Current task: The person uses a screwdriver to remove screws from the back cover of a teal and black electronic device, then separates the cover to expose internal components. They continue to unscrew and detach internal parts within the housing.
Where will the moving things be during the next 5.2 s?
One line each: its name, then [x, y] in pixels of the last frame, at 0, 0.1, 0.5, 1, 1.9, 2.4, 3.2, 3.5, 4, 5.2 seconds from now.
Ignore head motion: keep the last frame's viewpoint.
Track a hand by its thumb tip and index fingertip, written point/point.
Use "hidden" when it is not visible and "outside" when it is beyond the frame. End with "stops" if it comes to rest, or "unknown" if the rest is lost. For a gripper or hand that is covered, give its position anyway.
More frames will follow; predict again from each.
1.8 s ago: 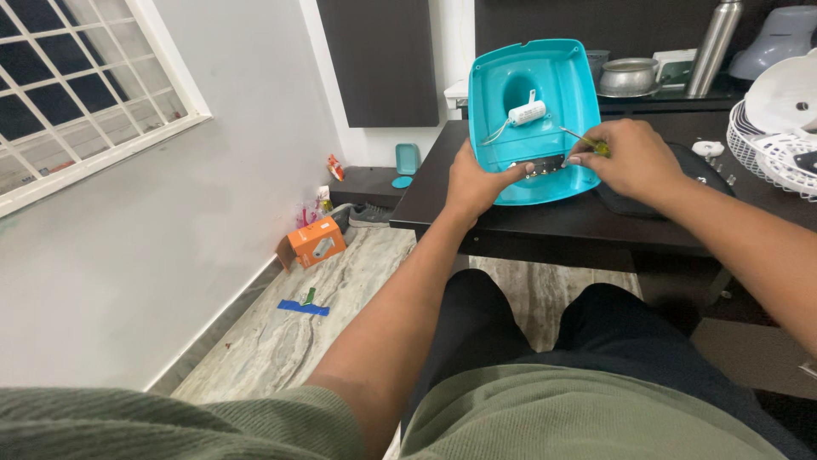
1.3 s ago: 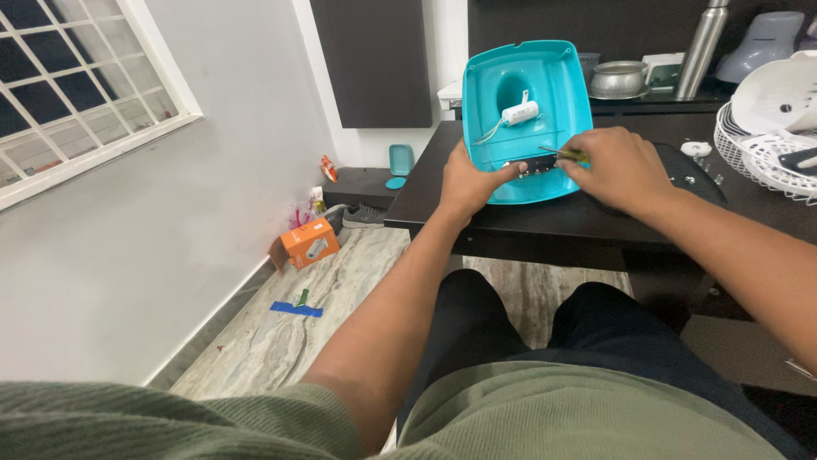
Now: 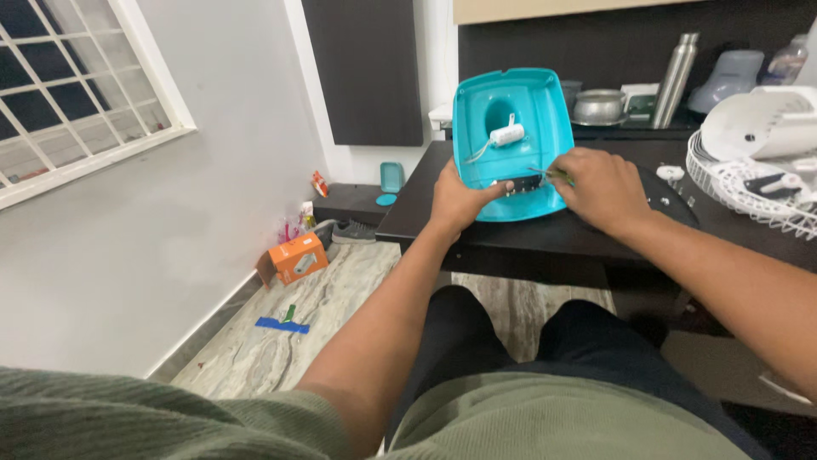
yellow-handled screwdriver: [557, 175] [557, 173] [587, 169] [517, 222] [570, 187] [582, 190] [573, 182] [567, 181] [575, 172] [571, 173]
right hand: [551, 183]/[554, 175] [551, 182]/[556, 174] [567, 172]/[568, 160] [506, 231]/[502, 214] [544, 196]/[550, 187] [560, 191]/[563, 178] [544, 184]/[549, 176] [537, 184]/[545, 179] [552, 171]/[550, 163] [548, 176]/[553, 168]

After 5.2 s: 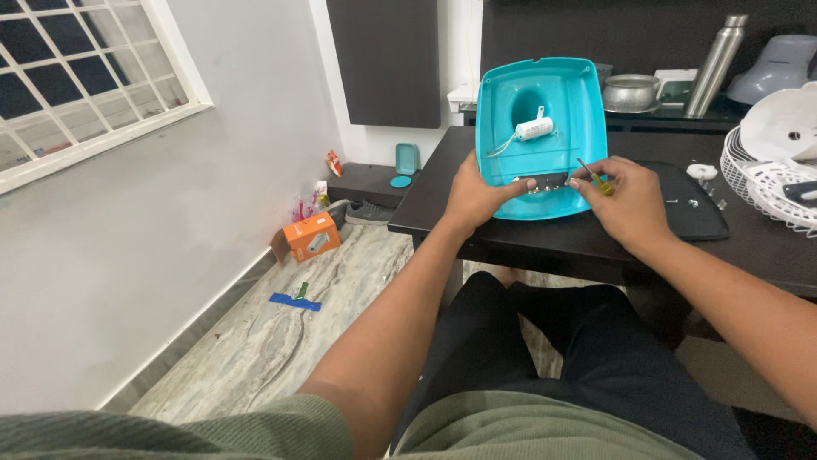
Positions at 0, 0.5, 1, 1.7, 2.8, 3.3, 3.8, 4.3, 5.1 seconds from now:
right hand: [574, 183]/[579, 175] [574, 184]/[580, 175] [574, 185]/[585, 177] [574, 185]/[583, 178] [577, 187]/[583, 181] [576, 188]/[581, 181] [575, 188]/[580, 181] [578, 187]/[581, 180] [617, 185]/[613, 173]

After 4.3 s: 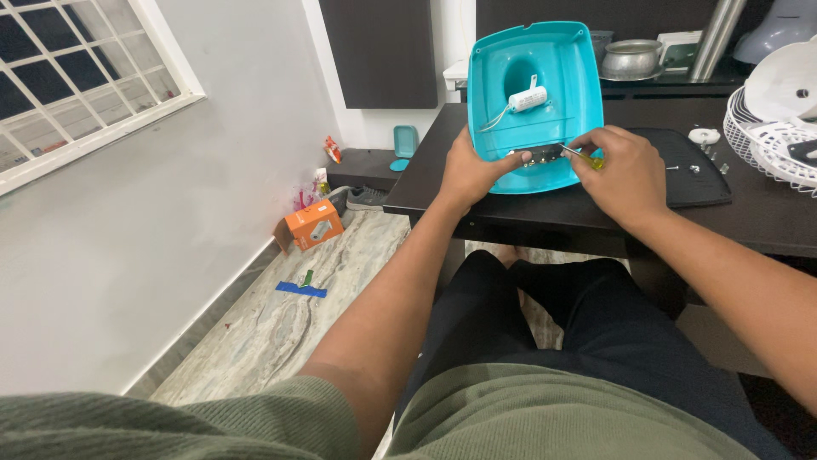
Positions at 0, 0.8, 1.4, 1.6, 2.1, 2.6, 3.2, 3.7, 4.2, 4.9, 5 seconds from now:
yellow-handled screwdriver: [587, 158] [604, 143] [608, 149] [606, 151] [597, 148] [596, 145] [589, 146] [595, 145] stops
right hand: [572, 158]/[576, 150] [612, 153]/[609, 141] [599, 153]/[598, 144] [596, 153]/[598, 147] [591, 160]/[588, 142] [590, 156]/[594, 141] [588, 153]/[601, 149] [593, 155]/[598, 145] [595, 153]/[600, 144] [598, 158]/[602, 132] [596, 157]/[601, 132]

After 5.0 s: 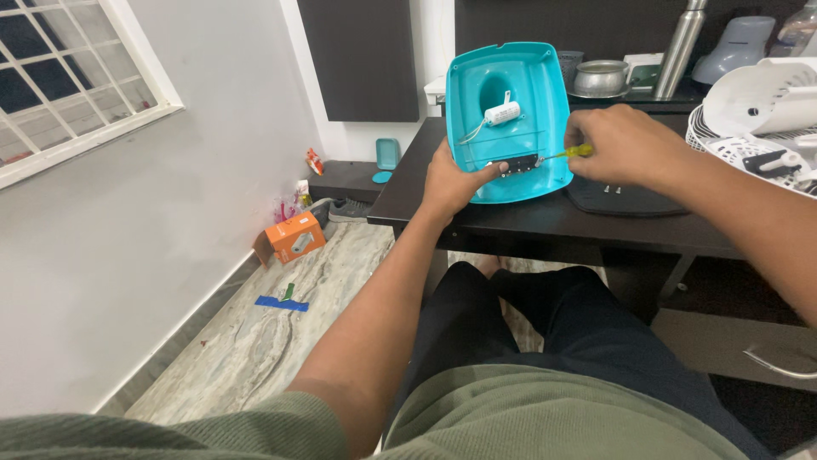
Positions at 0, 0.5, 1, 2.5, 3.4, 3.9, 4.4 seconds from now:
yellow-handled screwdriver: [574, 152] [571, 155] [570, 155] [569, 156] [550, 159] [556, 159] [571, 155]
right hand: [572, 167]/[576, 144] [570, 169]/[571, 149] [569, 171]/[570, 149] [567, 174]/[576, 152] [555, 163]/[566, 158] [561, 156]/[572, 160] [566, 169]/[567, 155]

